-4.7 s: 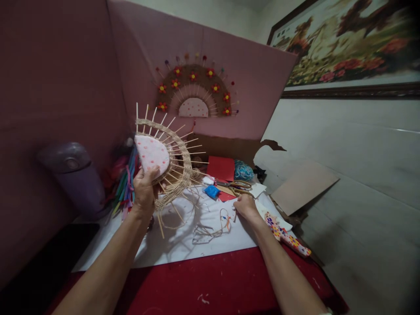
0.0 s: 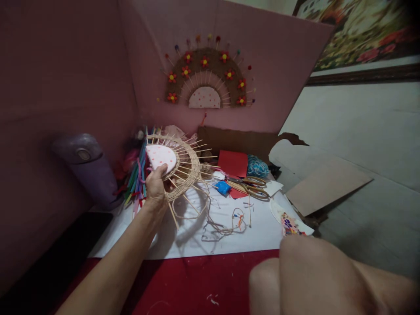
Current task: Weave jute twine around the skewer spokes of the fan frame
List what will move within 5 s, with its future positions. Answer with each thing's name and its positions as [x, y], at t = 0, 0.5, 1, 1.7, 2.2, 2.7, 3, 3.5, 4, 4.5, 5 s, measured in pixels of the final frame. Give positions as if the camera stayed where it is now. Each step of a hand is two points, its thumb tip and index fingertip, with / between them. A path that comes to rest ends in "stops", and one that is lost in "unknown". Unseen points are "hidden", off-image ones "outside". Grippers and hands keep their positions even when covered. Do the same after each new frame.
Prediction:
semicircular fan frame with skewer spokes: [175, 161] [175, 160] [173, 160] [176, 159] [186, 161] [184, 153] [174, 147] [162, 141] [172, 143] [183, 151] [189, 152]
jute twine strand: [217, 227] [217, 227] [217, 227] [217, 227] [217, 227] [213, 213] [214, 213] [218, 211] [227, 204] [217, 212] [214, 218]
left hand: [167, 166]/[171, 169] [167, 166]/[170, 168] [167, 165]/[170, 168] [171, 166]/[172, 168] [179, 168]/[181, 170] [177, 163]/[179, 163] [174, 161]/[173, 160] [173, 161]/[170, 157] [178, 164]/[174, 162] [186, 168]/[182, 167] [192, 172]/[189, 170]

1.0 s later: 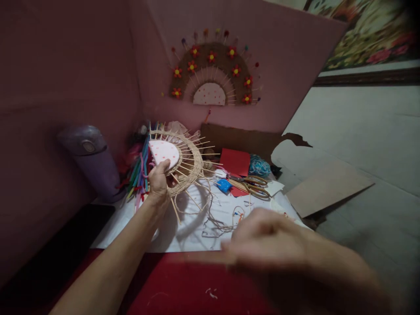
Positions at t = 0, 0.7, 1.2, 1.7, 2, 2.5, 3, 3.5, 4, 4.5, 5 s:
semicircular fan frame with skewer spokes: [177, 156] [180, 155] [190, 157] [188, 149] [179, 142] [168, 136] [177, 138] [188, 146] [194, 148] [194, 153] [192, 150]
jute twine strand: [215, 224] [215, 224] [215, 224] [215, 210] [216, 210] [219, 208] [229, 202] [219, 209] [216, 215] [216, 222] [219, 221]
left hand: [171, 160]/[173, 163] [175, 161]/[175, 163] [183, 164]/[185, 166] [181, 158]/[183, 158] [178, 156]/[177, 155] [177, 156]/[174, 152] [183, 160]/[178, 157] [189, 164]/[186, 162] [196, 168]/[193, 166] stops

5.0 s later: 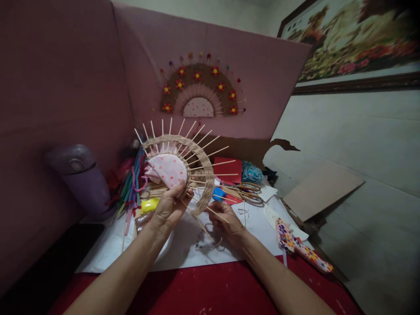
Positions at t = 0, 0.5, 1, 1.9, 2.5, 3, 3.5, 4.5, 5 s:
semicircular fan frame with skewer spokes: [180, 163] [177, 163] [177, 164] [177, 158] [168, 152] [164, 153] [165, 154] [171, 158] [157, 153]
jute twine strand: [211, 233] [212, 231] [223, 226] [214, 232] [223, 231] [215, 225] [212, 229] [209, 229] [207, 214]
left hand: [185, 182]/[184, 179] [181, 179]/[185, 177] [177, 177]/[182, 175] [182, 177]/[184, 176] [179, 176]/[177, 172] [180, 177]/[176, 173] [180, 177]/[179, 176] [189, 182]/[199, 177] [185, 178]/[194, 171]
right hand: [207, 207]/[208, 211] [210, 206]/[209, 212] [234, 210]/[232, 220] [211, 214]/[209, 216] [212, 207]/[210, 209] [213, 212]/[207, 205] [212, 210]/[207, 205] [211, 209]/[211, 210] [205, 213]/[199, 213]

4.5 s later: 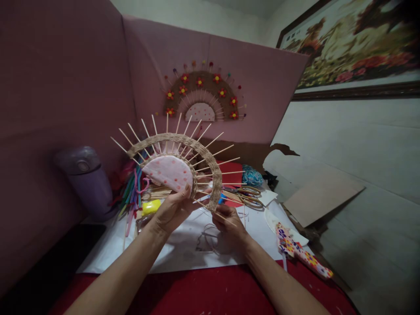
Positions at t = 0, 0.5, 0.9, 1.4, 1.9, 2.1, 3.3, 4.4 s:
semicircular fan frame with skewer spokes: [175, 161] [161, 155] [165, 155] [176, 160] [173, 161] [170, 162] [183, 168] [189, 167]
jute twine strand: [210, 232] [208, 217] [213, 228] [221, 227] [224, 224] [223, 222] [222, 224] [226, 221]
left hand: [191, 184]/[201, 179] [187, 181]/[196, 174] [191, 182]/[197, 177] [193, 185]/[201, 181] [189, 183]/[197, 179] [186, 180]/[194, 177] [193, 188]/[196, 190] [194, 189]/[199, 190]
right hand: [212, 211]/[212, 213] [206, 215]/[200, 215] [214, 210]/[211, 212] [221, 205]/[220, 205] [225, 201]/[226, 203] [228, 200]/[226, 200] [227, 200]/[227, 201] [229, 198]/[229, 200]

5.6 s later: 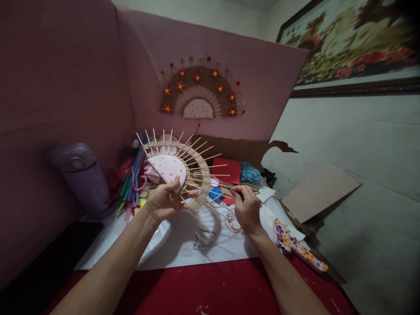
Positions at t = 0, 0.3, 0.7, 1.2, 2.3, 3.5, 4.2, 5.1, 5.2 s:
semicircular fan frame with skewer spokes: [178, 164] [182, 164] [193, 171] [197, 179] [188, 172] [198, 183] [198, 190] [195, 185] [196, 186]
jute twine strand: [228, 217] [229, 217] [229, 219] [229, 219] [230, 217] [229, 220] [234, 222] [234, 209] [234, 209]
left hand: [183, 179]/[187, 182] [184, 181]/[189, 184] [193, 190]/[199, 194] [195, 191]/[198, 197] [185, 181]/[189, 185] [193, 192]/[194, 198] [192, 192]/[193, 200] [186, 189]/[189, 197] [187, 190]/[189, 199]
right hand: [233, 190]/[231, 192] [235, 189]/[233, 191] [232, 191]/[231, 193] [229, 193]/[229, 195] [235, 189]/[234, 191] [235, 191]/[232, 193] [232, 191]/[232, 194] [242, 187]/[243, 189] [242, 187]/[242, 189]

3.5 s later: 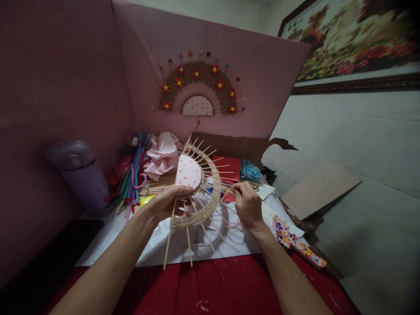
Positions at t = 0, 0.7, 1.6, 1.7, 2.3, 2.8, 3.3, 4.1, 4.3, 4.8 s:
semicircular fan frame with skewer spokes: [198, 180] [198, 187] [195, 183] [195, 183] [201, 193] [203, 195] [199, 190] [190, 171] [188, 172] [197, 156]
jute twine strand: [228, 217] [233, 219] [234, 206] [234, 206] [234, 210] [235, 215] [233, 214] [226, 189] [229, 184] [206, 235]
left hand: [192, 189]/[193, 196] [191, 189]/[193, 198] [186, 187]/[188, 194] [186, 188]/[188, 196] [193, 195]/[194, 206] [192, 197]/[190, 208] [192, 193]/[191, 204] [183, 176]/[192, 187] [181, 176]/[192, 184] [203, 167]/[214, 169]
right hand: [235, 189]/[232, 190] [232, 188]/[231, 191] [242, 184]/[242, 186] [242, 184]/[242, 186] [238, 186]/[237, 187] [235, 188]/[233, 189] [236, 187]/[235, 188] [241, 187]/[236, 186] [245, 184]/[241, 185] [214, 203]/[218, 189]

